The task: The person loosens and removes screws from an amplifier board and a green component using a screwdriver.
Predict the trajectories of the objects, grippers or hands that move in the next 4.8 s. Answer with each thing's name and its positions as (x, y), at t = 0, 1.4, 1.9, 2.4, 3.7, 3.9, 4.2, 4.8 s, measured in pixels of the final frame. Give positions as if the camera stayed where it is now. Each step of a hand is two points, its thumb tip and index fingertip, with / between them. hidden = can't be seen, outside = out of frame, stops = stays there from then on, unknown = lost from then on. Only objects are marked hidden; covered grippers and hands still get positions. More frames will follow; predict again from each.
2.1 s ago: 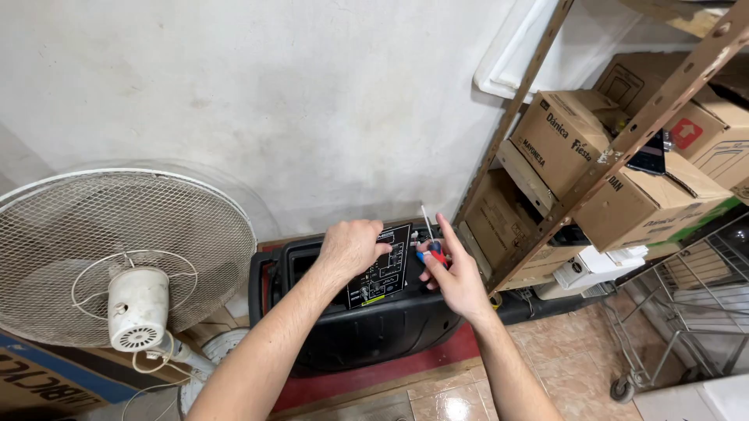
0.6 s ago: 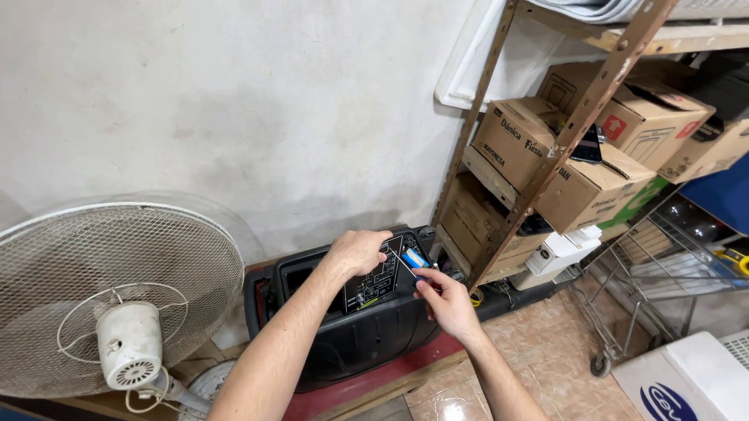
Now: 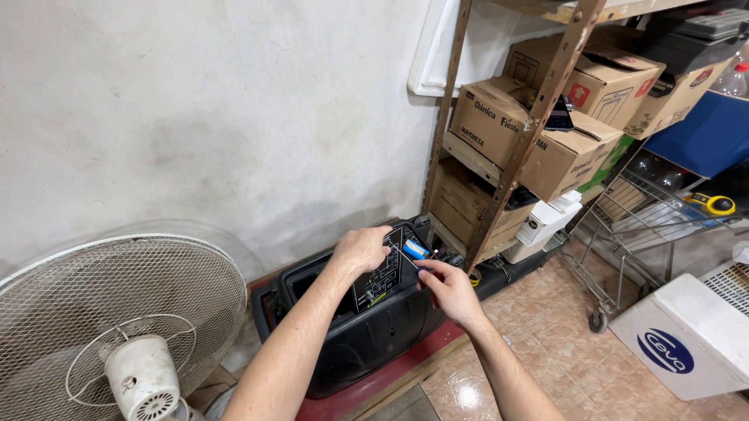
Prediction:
right hand: (421, 273)/(413, 263) (440, 260)/(428, 267) (423, 279)/(431, 261) (424, 277)/(431, 258) (424, 280)/(421, 265) (422, 276)/(428, 259) (427, 288)/(422, 269) (428, 283)/(426, 258)

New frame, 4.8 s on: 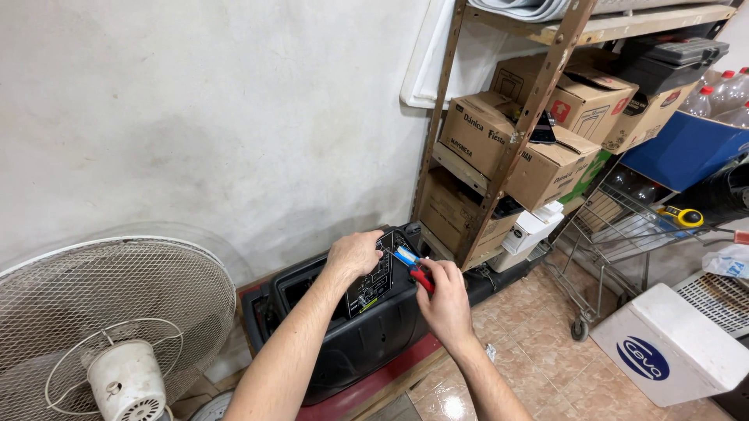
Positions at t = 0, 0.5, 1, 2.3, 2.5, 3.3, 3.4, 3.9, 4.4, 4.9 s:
red and blue screwdriver: (414, 272) (413, 276) (413, 278) (404, 245) (427, 259) (427, 231) (420, 231) (402, 230) stops
right hand: (421, 286)/(419, 261) (416, 288)/(418, 260) (417, 291)/(416, 268) (391, 254)/(394, 251) (415, 264)/(412, 264) (419, 237)/(419, 233) (413, 236)/(414, 233) (398, 238)/(398, 236) (395, 235)/(393, 234) (389, 237)/(386, 234)

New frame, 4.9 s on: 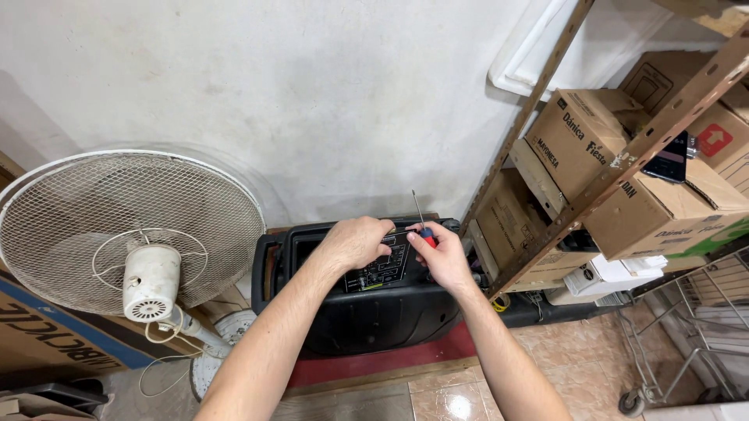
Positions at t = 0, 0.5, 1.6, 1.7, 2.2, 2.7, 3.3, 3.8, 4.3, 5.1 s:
red and blue screwdriver: (425, 230) (428, 234) (438, 222) (439, 227) (430, 270) (421, 272) (422, 274) (424, 277) (421, 277) (420, 271)
black amplifier panel: (378, 262) (378, 258) (388, 253) (390, 250) stops
right hand: (410, 235)/(408, 231) (410, 236)/(412, 230) (425, 224)/(429, 220) (433, 230)/(432, 223) (432, 278)/(429, 264) (421, 280)/(415, 266) (424, 279)/(416, 266) (422, 283)/(415, 268) (434, 277)/(423, 280) (422, 282)/(422, 273)

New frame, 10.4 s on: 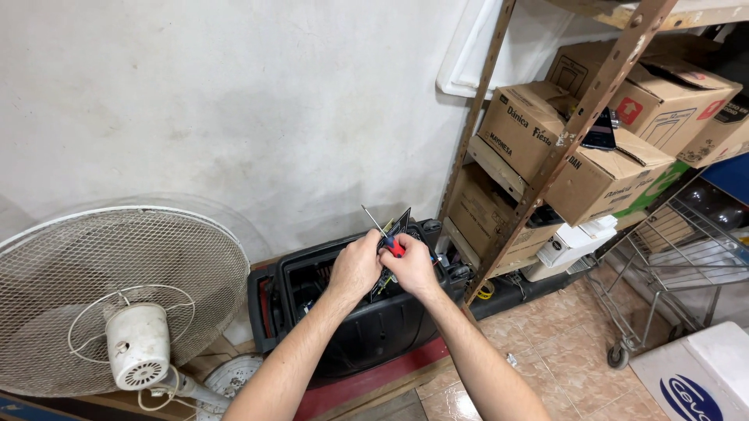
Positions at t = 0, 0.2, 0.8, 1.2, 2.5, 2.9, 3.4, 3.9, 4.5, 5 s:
red and blue screwdriver: (387, 239) (386, 240) (438, 252) (436, 231) (434, 222) (423, 255) (421, 280) (403, 295) (418, 276) (418, 277)
black amplifier panel: (390, 248) (391, 246) (388, 252) (393, 248) (390, 248) (368, 261) (366, 272) (366, 275) (369, 282) (369, 282)
small green circuit board: hidden hidden hidden hidden (399, 239) (393, 271) (392, 294) (388, 300) (399, 288) (398, 290)
left hand: (378, 258)/(377, 248) (378, 256)/(379, 245) (381, 255)/(376, 247) (383, 256)/(376, 251) (383, 265)/(385, 263) (376, 279)/(378, 285) (378, 307)/(377, 308) (380, 315)/(379, 314) (384, 314)/(375, 311) (381, 313)/(379, 316)
right hand: (382, 252)/(387, 253) (382, 254)/(387, 253) (430, 262)/(428, 263) (433, 241)/(434, 243) (429, 224)/(421, 231) (415, 267)/(414, 264) (415, 297)/(417, 293) (399, 307)/(394, 289) (411, 286)/(411, 273) (409, 286)/(409, 275)

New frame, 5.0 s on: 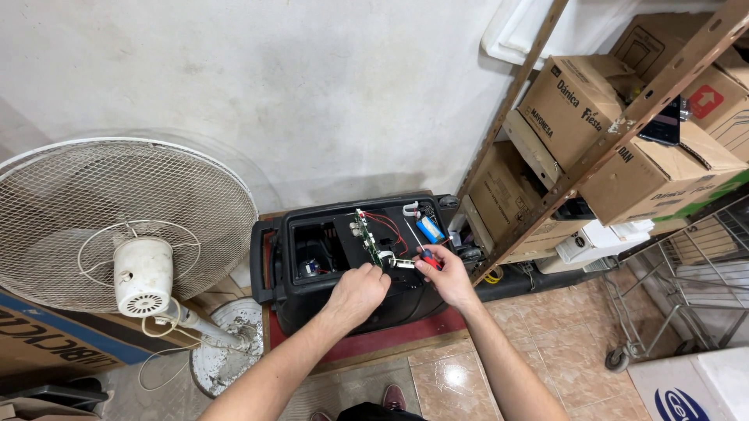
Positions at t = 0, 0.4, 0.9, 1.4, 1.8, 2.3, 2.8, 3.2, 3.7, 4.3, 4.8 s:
red and blue screwdriver: (426, 254) (420, 261) (420, 266) (419, 269) (463, 259) (430, 267) (482, 230) (455, 229) (453, 228) (447, 241) (419, 261)
small green circuit board: (403, 264) (401, 271) (396, 274) (396, 274) (396, 274) (396, 274) (396, 274) (396, 274) (396, 274) (396, 274) (390, 272)
dark plastic display strip: hidden hidden (382, 248) (388, 254) (390, 250) (400, 274) hidden hidden hidden hidden hidden
left hand: (382, 284)/(379, 286) (367, 287)/(369, 289) (372, 266)/(374, 259) (381, 267)/(385, 263) (378, 265)/(382, 263) (384, 274)/(392, 268) (335, 240)/(333, 245) (328, 245)/(328, 252) (328, 248)/(329, 256) (336, 249)/(333, 258) (343, 246)/(340, 254)
right hand: (415, 261)/(417, 249) (411, 270)/(414, 254) (420, 272)/(419, 259) (413, 278)/(411, 266) (434, 257)/(445, 266) (416, 275)/(420, 267) (464, 229)/(465, 229) (446, 232)/(451, 231) (445, 236)/(452, 241) (437, 244)/(441, 247) (409, 275)/(407, 266)

